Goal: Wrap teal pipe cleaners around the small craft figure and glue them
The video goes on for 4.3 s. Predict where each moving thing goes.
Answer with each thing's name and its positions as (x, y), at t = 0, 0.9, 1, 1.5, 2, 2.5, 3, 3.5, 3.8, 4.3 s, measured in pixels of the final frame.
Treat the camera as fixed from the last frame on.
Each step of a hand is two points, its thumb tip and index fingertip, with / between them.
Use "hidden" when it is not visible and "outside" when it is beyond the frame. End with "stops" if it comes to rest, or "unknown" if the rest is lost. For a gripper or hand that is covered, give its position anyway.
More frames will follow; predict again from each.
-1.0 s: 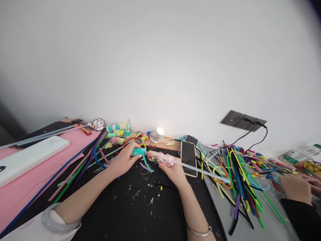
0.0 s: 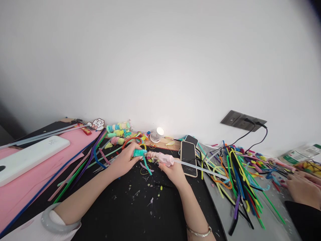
craft figure wrapped in teal pipe cleaner: (140, 153) (140, 154) (140, 155) (140, 155) (140, 153) (141, 154) (143, 159) (141, 155) (144, 160) (147, 166)
pink hot glue gun: (163, 159) (164, 158) (164, 158) (164, 158) (161, 156) (156, 155) stops
left hand: (141, 155)/(140, 152) (141, 156)/(140, 152) (141, 156)/(140, 152) (140, 157)/(141, 154) (141, 156)/(139, 151) (142, 156)/(140, 152) (144, 160)/(143, 157) (143, 157)/(140, 154) (143, 162)/(143, 159) (145, 167)/(148, 167)
right hand: (158, 163)/(156, 160) (159, 162)/(157, 158) (159, 162)/(157, 158) (159, 161)/(157, 158) (167, 162)/(163, 154) (155, 166)/(156, 160) (153, 164)/(157, 168) (155, 164)/(155, 169) (158, 160)/(156, 167) (160, 159)/(162, 169)

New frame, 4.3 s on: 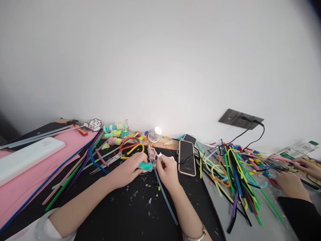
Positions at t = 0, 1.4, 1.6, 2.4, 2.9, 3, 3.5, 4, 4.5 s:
left hand: (143, 168)/(146, 168) (146, 171)/(150, 173) (146, 172)/(149, 172) (147, 171)/(146, 169) (147, 168)/(144, 169) (146, 168)/(144, 168) (146, 168)/(150, 161) (146, 168)/(149, 165) (145, 162)/(145, 161)

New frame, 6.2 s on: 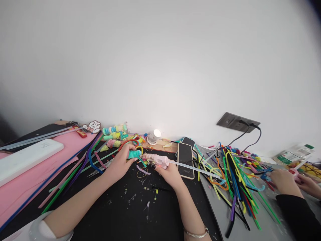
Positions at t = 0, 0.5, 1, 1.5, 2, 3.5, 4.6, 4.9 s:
craft figure wrapped in teal pipe cleaner: (134, 155) (135, 155) (135, 155) (136, 156) (137, 157) (141, 162) (143, 166) (143, 167)
pink hot glue gun: (158, 160) (157, 161) (158, 160) (159, 159) (159, 158) (152, 156) stops
left hand: (136, 157)/(135, 152) (136, 157)/(135, 152) (136, 157)/(136, 153) (137, 158)/(136, 154) (137, 159)/(138, 155) (140, 164)/(140, 162) (140, 168)/(141, 168) (140, 169)/(142, 169)
right hand: (153, 165)/(150, 161) (153, 166)/(150, 161) (154, 165)/(151, 159) (154, 164)/(151, 158) (155, 163)/(153, 159) (153, 162)/(149, 168) (155, 162)/(153, 169) (154, 162)/(153, 169)

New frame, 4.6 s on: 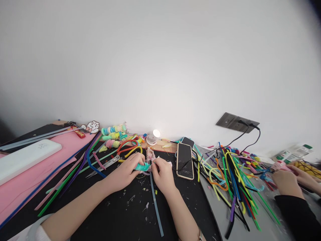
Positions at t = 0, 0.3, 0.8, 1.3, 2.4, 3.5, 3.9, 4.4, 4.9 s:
left hand: (139, 169)/(140, 169) (139, 170)/(141, 170) (140, 170)/(141, 170) (142, 172)/(141, 167) (145, 169)/(141, 167) (141, 170)/(143, 169) (143, 170)/(143, 170) (145, 170)/(139, 170) (142, 165)/(136, 166)
right hand: (154, 163)/(152, 169) (153, 163)/(152, 169) (153, 163)/(151, 169) (153, 162)/(152, 169) (152, 163)/(152, 169) (153, 162)/(150, 166) (153, 162)/(148, 164) (152, 163)/(147, 165) (150, 165)/(147, 170)

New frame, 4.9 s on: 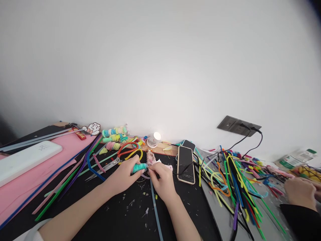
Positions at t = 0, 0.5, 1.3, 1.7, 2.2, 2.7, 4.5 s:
craft figure wrapped in teal pipe cleaner: (139, 167) (136, 161) (134, 159) (134, 161) (135, 162) stops
pink hot glue gun: (151, 159) (153, 164) (161, 159) (160, 164) (160, 165) (160, 165) (157, 162)
left hand: (143, 168)/(136, 170) (140, 162)/(135, 162) (137, 161)/(133, 160) (137, 163)/(132, 162) (137, 164)/(133, 162) stops
right hand: (151, 168)/(147, 174) (161, 169)/(156, 159) (161, 166)/(157, 163) (156, 173)/(156, 170) (155, 172)/(158, 172) (155, 171)/(158, 171) (159, 170)/(156, 162)

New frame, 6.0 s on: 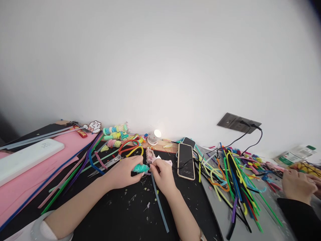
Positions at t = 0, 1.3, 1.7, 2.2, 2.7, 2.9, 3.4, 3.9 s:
craft figure wrapped in teal pipe cleaner: (140, 169) (143, 175) (144, 173) (144, 171) (144, 173) stops
left hand: (141, 172)/(138, 171) (142, 179)/(141, 177) (145, 177)/(146, 174) (143, 173)/(146, 172) (144, 176)/(145, 174) (145, 178)/(144, 175) (144, 175)/(143, 176) (144, 178)/(142, 176)

